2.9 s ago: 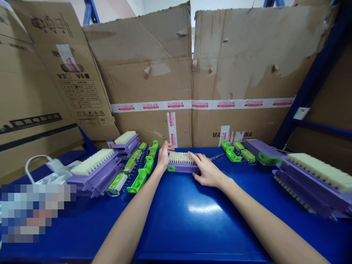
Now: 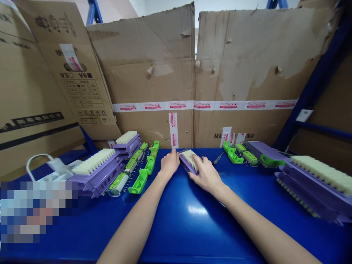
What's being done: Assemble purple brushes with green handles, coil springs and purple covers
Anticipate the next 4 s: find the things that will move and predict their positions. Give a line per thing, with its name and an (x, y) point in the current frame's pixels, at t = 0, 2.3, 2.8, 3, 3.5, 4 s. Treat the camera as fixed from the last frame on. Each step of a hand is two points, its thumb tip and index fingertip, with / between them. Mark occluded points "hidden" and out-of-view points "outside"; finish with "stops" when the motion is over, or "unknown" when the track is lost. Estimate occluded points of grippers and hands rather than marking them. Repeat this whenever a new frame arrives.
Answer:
purple brush with green handle: (190, 163) hidden (272, 145) stops
purple brush with white bristles: (322, 177) (322, 177) (322, 177) (268, 167) (221, 158) (202, 162)
left hand: (178, 153)/(176, 153) (182, 157)/(176, 153) (182, 157)/(176, 153) (182, 157)/(176, 153) (182, 157)/(177, 153) (191, 154)/(186, 146)

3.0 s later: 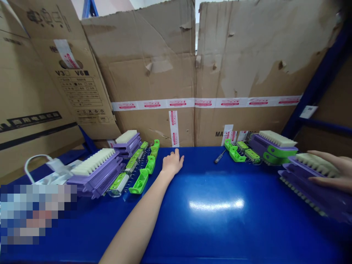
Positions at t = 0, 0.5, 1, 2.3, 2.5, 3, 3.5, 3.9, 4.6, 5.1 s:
purple brush with white bristles: (280, 165) (223, 156) (204, 160) (191, 155) (191, 156) (193, 153) stops
left hand: (183, 156)/(177, 152) (183, 156)/(178, 152) (193, 153)/(188, 145) (187, 161)/(186, 146) (184, 159)/(185, 145) (196, 163)/(192, 147) (192, 161)/(189, 147) stops

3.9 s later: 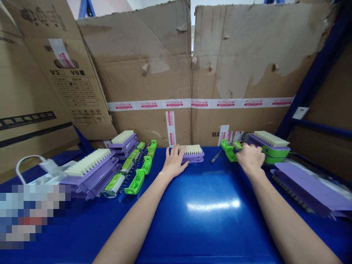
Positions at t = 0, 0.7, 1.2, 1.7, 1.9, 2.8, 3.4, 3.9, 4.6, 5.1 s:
green plastic handle: (232, 155) (232, 155) (232, 155) (232, 155) (232, 155) (232, 155) (228, 151) (227, 152) (226, 153) (218, 153)
right hand: (242, 151)/(241, 147) (241, 149)/(243, 149) (248, 155)/(249, 154) (247, 156)/(248, 154) (247, 156)/(248, 154) (247, 157)/(247, 154) (228, 151)/(229, 149) (223, 154)/(224, 153) (227, 157)/(227, 153) (220, 155)/(220, 144)

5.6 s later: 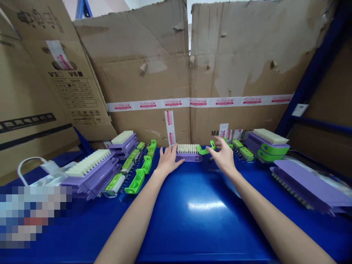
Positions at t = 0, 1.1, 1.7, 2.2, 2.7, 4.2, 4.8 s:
green plastic handle: (206, 149) (202, 162) (202, 162) (200, 163) (202, 164) (198, 157) (197, 158)
left hand: (184, 159)/(178, 144) (193, 164)/(189, 148) (197, 168)/(188, 150) (194, 166)/(187, 148) (196, 168)/(192, 148) (192, 164)/(193, 150) (190, 165)/(193, 150)
right hand: (207, 146)/(214, 137) (203, 152)/(203, 153) (202, 152)/(203, 154) (201, 152)/(203, 149) (199, 152)/(201, 146) (199, 154)/(198, 142) (195, 156)/(198, 143)

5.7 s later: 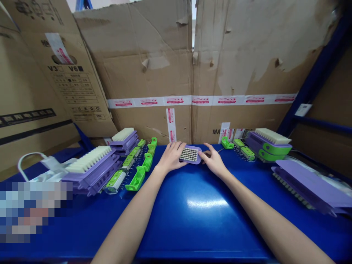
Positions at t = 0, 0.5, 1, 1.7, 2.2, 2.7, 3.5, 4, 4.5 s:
flat green slotted plate: (248, 152) (248, 152) (248, 152) (248, 152) (246, 150) (245, 149) (242, 141) (220, 151) (221, 153)
small clear plastic container: (250, 157) (250, 157) (250, 157) (250, 157) hidden hidden (240, 145) (219, 154) (220, 156)
left hand: (188, 161)/(188, 145) (187, 160)/(182, 144) (194, 154)/(180, 152) (192, 160)/(188, 145) stops
right hand: (199, 152)/(202, 143) (207, 150)/(206, 143) (210, 149)/(209, 142) (222, 145)/(223, 138) (243, 151)/(246, 147) (245, 152)/(247, 149) (243, 143)/(244, 139) (221, 154)/(218, 148) (225, 156)/(222, 154)

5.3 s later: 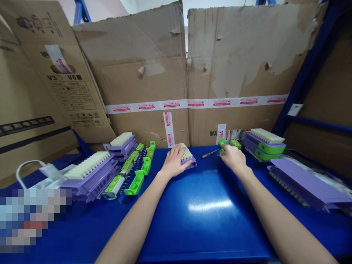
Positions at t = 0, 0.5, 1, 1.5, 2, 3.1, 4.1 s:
flat green slotted plate: (222, 152) (216, 146) (203, 157) (200, 165) stops
small metal coil spring: hidden hidden (238, 158) (238, 158) hidden hidden (203, 147)
left hand: (190, 162)/(186, 148) (191, 160)/(185, 148) (191, 157)/(183, 148) (191, 156)/(182, 150) (191, 157)/(182, 151) (189, 155)/(181, 152) (184, 157)/(179, 145)
right hand: (226, 154)/(221, 147) (216, 147)/(214, 141) (204, 158)/(199, 151) (200, 156)/(200, 150) (233, 149)/(238, 146) (219, 144)/(219, 138) (207, 151)/(205, 145)

